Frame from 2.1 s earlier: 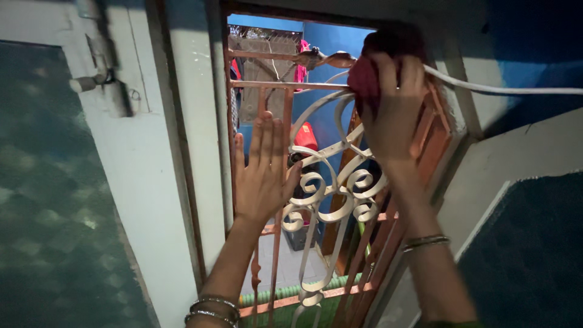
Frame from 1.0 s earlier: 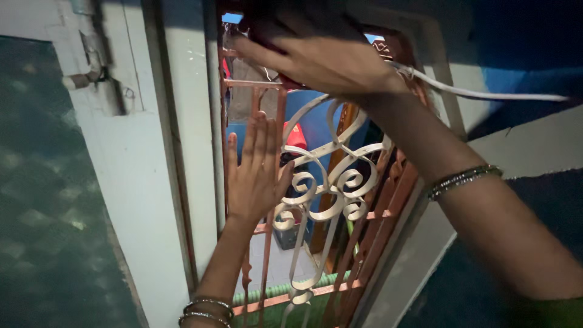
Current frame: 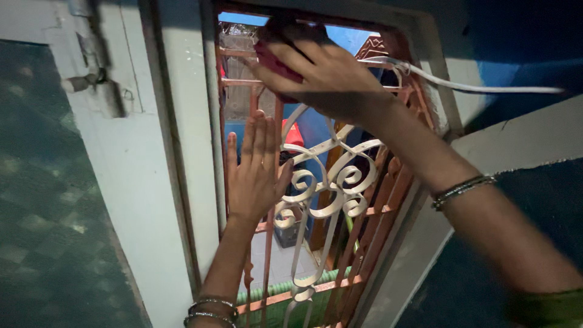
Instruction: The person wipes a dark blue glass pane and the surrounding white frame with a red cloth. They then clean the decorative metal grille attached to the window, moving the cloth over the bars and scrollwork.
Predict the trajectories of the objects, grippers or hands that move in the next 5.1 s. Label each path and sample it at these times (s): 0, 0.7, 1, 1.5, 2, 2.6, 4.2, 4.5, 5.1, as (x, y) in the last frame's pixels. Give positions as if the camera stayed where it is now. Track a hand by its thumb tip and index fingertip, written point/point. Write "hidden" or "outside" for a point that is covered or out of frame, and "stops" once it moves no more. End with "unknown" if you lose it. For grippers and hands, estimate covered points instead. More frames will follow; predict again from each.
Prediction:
dark red cloth: (284, 53) (269, 50) (248, 37) (269, 28) (237, 13) (271, 24) hidden hidden hidden
left hand: (292, 161)/(268, 119) (292, 156)/(271, 115) (293, 155)/(268, 114) (290, 155)/(268, 114) (288, 149)/(266, 108) (299, 157)/(277, 114) (307, 166)/(286, 124) (302, 167)/(282, 125) (295, 166)/(277, 128)
right hand: (286, 88)/(250, 68) (264, 94)/(252, 61) (259, 67)/(237, 43) (289, 60)/(281, 50) (266, 48)/(256, 37) (292, 58)/(282, 49) (363, 102)/(364, 94) unknown

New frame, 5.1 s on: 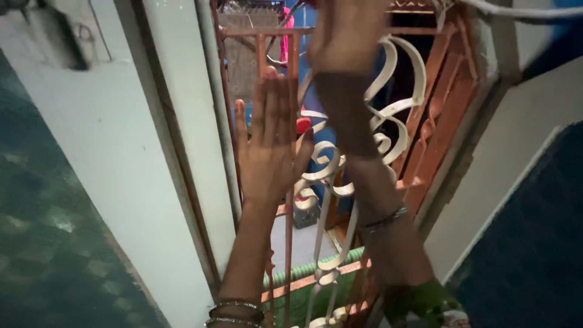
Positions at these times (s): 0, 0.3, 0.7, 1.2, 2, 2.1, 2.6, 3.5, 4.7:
dark red cloth: hidden outside outside outside outside (232, 1) (233, 20) (346, 29) (428, 22)
left hand: (308, 130)/(282, 84) (309, 132)/(282, 84) (308, 133)/(279, 85) (310, 132)/(283, 84) (303, 137)/(274, 86) (299, 138)/(274, 94) (301, 138)/(276, 95) (304, 139)/(273, 94) (309, 137)/(279, 93)
right hand: (323, 9)/outside (358, 23)/outside (391, 19)/outside unknown

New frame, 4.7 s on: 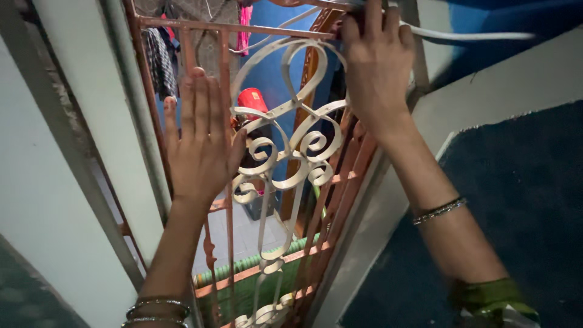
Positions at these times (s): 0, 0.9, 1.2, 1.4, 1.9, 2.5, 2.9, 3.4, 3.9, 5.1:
dark red cloth: (357, 22) (373, 67) (369, 72) (345, 59) (365, 63) (361, 66) (364, 63) (360, 73) (348, 76) (243, 45)
right hand: (360, 42)/(355, 21) (360, 79)/(362, 61) (365, 73)/(370, 59) (345, 48)/(360, 33) (355, 55)/(392, 29) (359, 73)/(374, 50) (358, 57)/(359, 47) (356, 53)/(358, 45) (349, 57)/(352, 49) (245, 59)/(234, 25)

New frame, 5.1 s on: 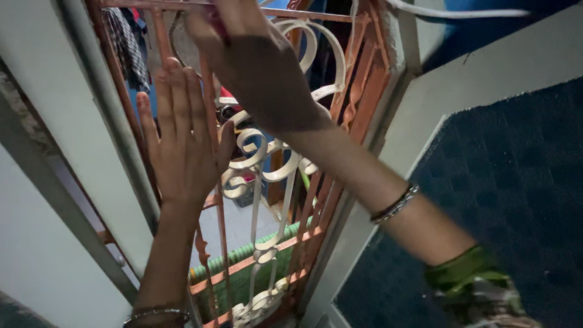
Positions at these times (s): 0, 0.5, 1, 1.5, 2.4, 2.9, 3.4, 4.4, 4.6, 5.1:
dark red cloth: (219, 26) (230, 39) (229, 27) (222, 69) (252, 87) (283, 95) (273, 85) (289, 96) (299, 92) (313, 87)
left hand: (232, 120)/(187, 73) (231, 120)/(190, 75) (229, 119)/(197, 74) (231, 118)/(190, 79) (213, 114)/(191, 75) (208, 113)/(191, 75) (204, 112)/(185, 75) (198, 119)/(183, 80) stops
right hand: (222, 41)/(205, 2) (228, 64)/(215, 42) (230, 53)/(217, 31) (217, 70)/(209, 36) (247, 86)/(248, 65) (265, 102)/(256, 78) (286, 103)/(264, 78) (304, 55)/(305, 46) (299, 76)/(304, 57) (323, 109)/(309, 82)

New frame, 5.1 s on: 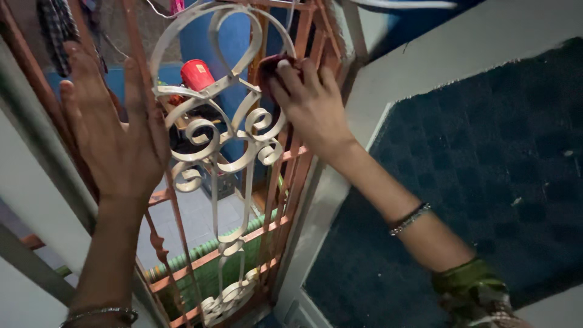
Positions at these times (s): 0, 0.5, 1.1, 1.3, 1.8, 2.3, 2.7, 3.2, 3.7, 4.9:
dark red cloth: (278, 75) (270, 78) (271, 65) (274, 95) (278, 113) (288, 121) (311, 67) (299, 74) (299, 73) (286, 179)
left hand: (152, 109)/(126, 65) (153, 106)/(130, 64) (150, 109)/(128, 62) (164, 111)/(137, 62) (177, 119)/(148, 66) (170, 120)/(149, 69) (167, 119)/(146, 70) (168, 119)/(148, 73) (168, 116)/(148, 70) (172, 123)/(155, 73)
right hand: (289, 98)/(273, 69) (285, 105)/(267, 79) (281, 95)/(266, 65) (288, 122)/(277, 92) (282, 109)/(280, 91) (272, 106)/(282, 91) (313, 53)/(323, 35) (301, 43)/(305, 41) (303, 47)/(304, 51) (290, 147)/(289, 146)

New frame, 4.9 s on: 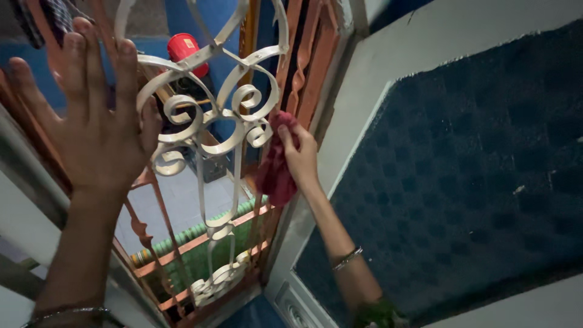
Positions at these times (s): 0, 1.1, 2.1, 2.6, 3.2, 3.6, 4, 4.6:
dark red cloth: (277, 162) (285, 155) (304, 47) (303, 133) (284, 153) (296, 197) (276, 159) (261, 145)
right hand: (281, 129)/(280, 128) (285, 168)/(284, 155) (292, 83)/(302, 62) (303, 127)/(323, 110) (288, 134)/(299, 134) (298, 184)/(313, 160) (282, 148)/(288, 121) (261, 160)/(260, 133)

